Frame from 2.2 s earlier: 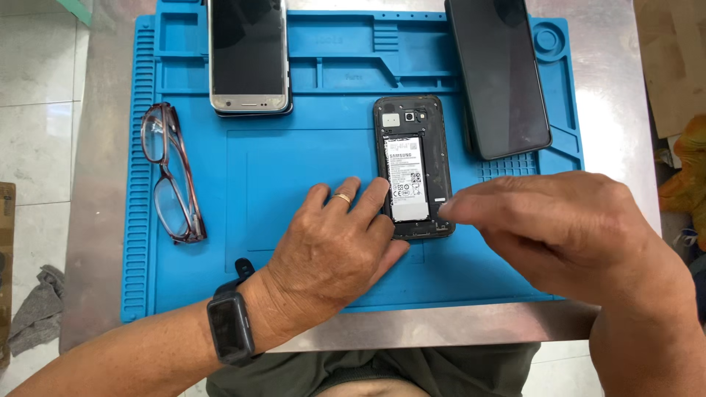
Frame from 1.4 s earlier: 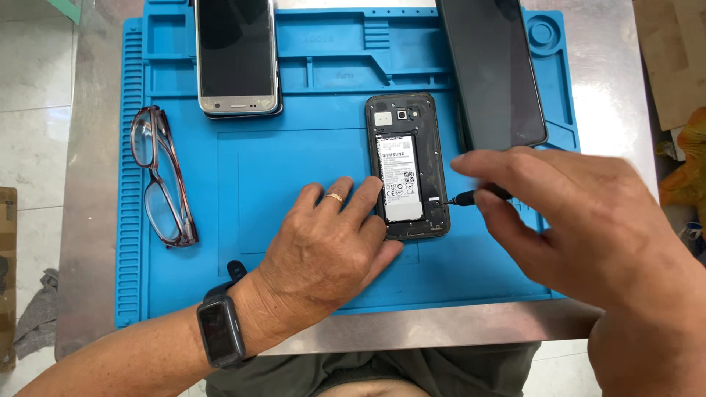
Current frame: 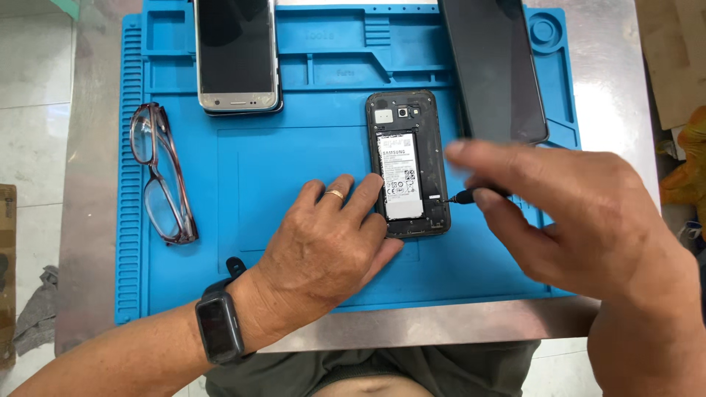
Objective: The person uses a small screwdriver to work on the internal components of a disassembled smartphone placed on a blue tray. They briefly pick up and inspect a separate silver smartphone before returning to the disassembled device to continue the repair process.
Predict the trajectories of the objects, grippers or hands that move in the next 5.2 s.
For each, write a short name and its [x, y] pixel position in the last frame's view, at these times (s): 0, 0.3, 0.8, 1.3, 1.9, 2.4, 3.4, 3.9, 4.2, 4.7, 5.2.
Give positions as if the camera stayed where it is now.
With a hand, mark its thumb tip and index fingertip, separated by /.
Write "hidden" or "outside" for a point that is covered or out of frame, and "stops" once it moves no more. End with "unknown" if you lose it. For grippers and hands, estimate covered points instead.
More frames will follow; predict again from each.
small black screwdriver: [483, 193] [480, 196] [469, 195] [465, 196] [483, 194] [489, 191] [465, 200] [492, 187] stops
left hand: [397, 237]/[370, 221] [392, 244]/[368, 221] [387, 245]/[370, 209] stops
right hand: [487, 189]/[461, 155] [488, 199]/[462, 153] [473, 195]/[459, 160] [477, 177]/[457, 154] [493, 181]/[456, 145] [485, 176]/[466, 155] [472, 187]/[463, 155] [459, 202]/[464, 142] [471, 198]/[463, 150] [487, 180]/[461, 151] [469, 193]/[471, 155]

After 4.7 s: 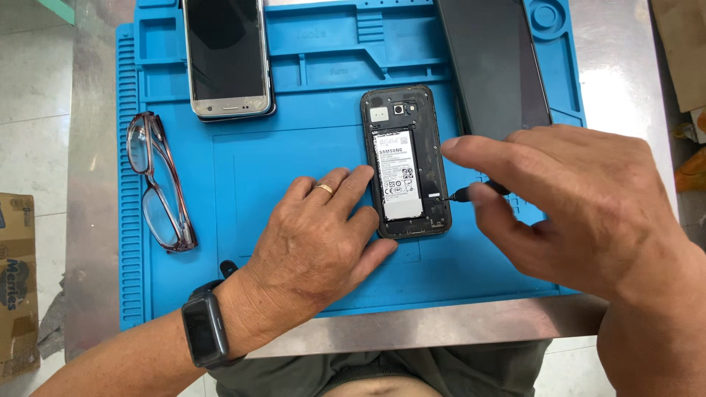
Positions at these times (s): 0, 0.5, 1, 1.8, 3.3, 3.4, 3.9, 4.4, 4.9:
small black screwdriver: [488, 190] [493, 187] [486, 188] [460, 216] [462, 215] [470, 214] [485, 202] [472, 215] [456, 215]
right hand: [483, 176]/[455, 147] [467, 190]/[467, 150] [463, 209]/[454, 142] [461, 204]/[453, 180] [492, 206]/[444, 197] [444, 218]/[435, 174] [454, 179]/[457, 159] [490, 226]/[447, 191] [474, 217]/[445, 190]

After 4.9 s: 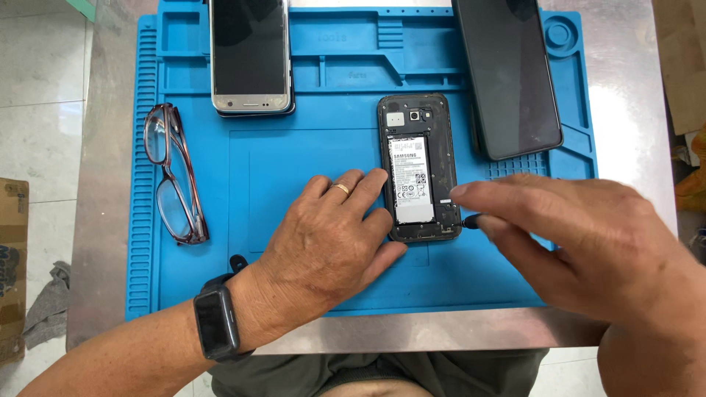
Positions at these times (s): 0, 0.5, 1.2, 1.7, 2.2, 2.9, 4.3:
small black screwdriver: [472, 222] [481, 222] [492, 223] [482, 225] [497, 221] hidden [464, 221]
right hand: [489, 225]/[463, 197] [480, 237]/[464, 214] [478, 247]/[469, 197] [491, 245]/[459, 201] [465, 229]/[484, 190] [482, 229]/[458, 213] [480, 224]/[472, 200]

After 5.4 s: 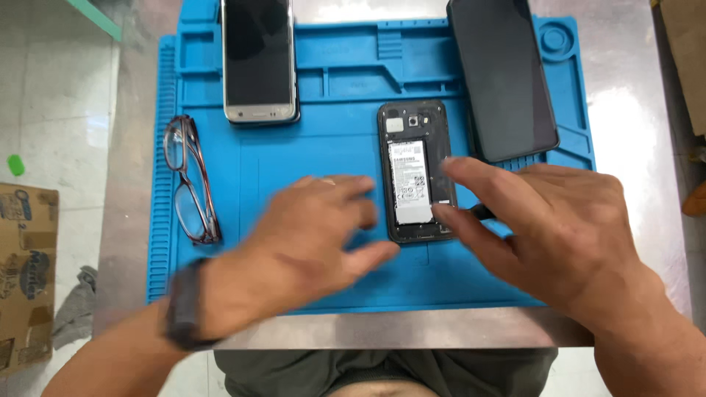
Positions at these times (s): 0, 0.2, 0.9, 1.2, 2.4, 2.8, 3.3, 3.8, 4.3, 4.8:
small black screwdriver: [483, 212] hidden hidden hidden [442, 219] [442, 229] [453, 228] [467, 226] stops
silver smartphone: [259, 55] [259, 55] [242, 30] [353, 100] [260, 100] [276, 88] [316, 141] [344, 161] [319, 108] [303, 96]
left hand: [389, 254]/[368, 232] [294, 73]/[247, 79] [249, 74]/[236, 32] [324, 128]/[359, 79] [318, 140]/[284, 37] [338, 154]/[272, 37] [342, 173]/[286, 60] [337, 158]/[299, 88] [337, 140]/[277, 59] [329, 137]/[263, 53]
right hand: [444, 206]/[457, 170] [448, 208]/[456, 222] [445, 211]/[453, 209] [463, 222]/[442, 212] [444, 231]/[439, 200] [456, 243]/[423, 213] [464, 243]/[423, 199] [453, 239]/[438, 194] [459, 235]/[441, 203] [468, 249]/[445, 208]

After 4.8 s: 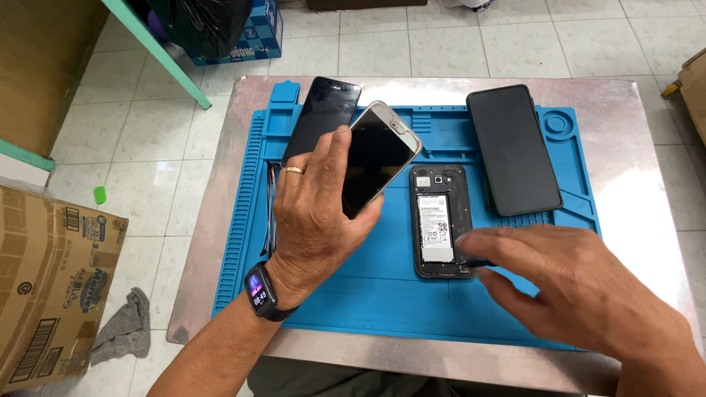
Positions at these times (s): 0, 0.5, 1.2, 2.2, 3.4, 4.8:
small black screwdriver: [479, 262] [471, 264] [474, 268] [507, 259] [496, 262] [469, 266]
silver smartphone: [371, 161] [368, 159] [365, 178] [343, 172] [341, 160] [362, 172]
left hand: [376, 188]/[343, 132] [376, 190]/[337, 128] [372, 184]/[349, 139] [307, 147]/[380, 155] [344, 166]/[325, 118] [361, 188]/[356, 123]
right hand: [483, 282]/[464, 246] [484, 278]/[458, 248] [483, 279]/[462, 247] [485, 276]/[478, 234] [481, 263]/[468, 239] [478, 291]/[452, 252]

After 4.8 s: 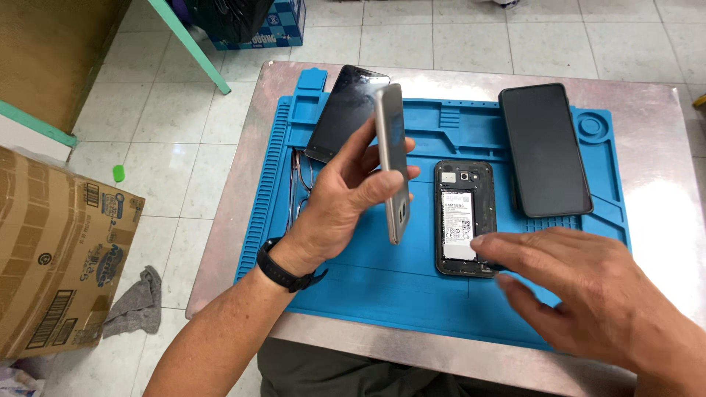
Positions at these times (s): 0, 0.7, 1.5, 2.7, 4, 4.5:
small black screwdriver: [494, 266] [512, 248] [539, 222] [541, 202] [516, 227] [504, 211]
silver smartphone: [393, 163] [386, 169] [434, 173] [450, 203] [437, 238] [431, 212]
left hand: [394, 178]/[389, 113] [361, 152]/[404, 135] [437, 228]/[429, 151] [460, 271]/[457, 165] [448, 252]/[459, 185] [452, 259]/[449, 186]
right hand: [501, 291]/[478, 250] [444, 291]/[467, 224] [495, 167]/[469, 129] [487, 178]/[472, 140] [453, 238]/[425, 203] [455, 201]/[428, 151]

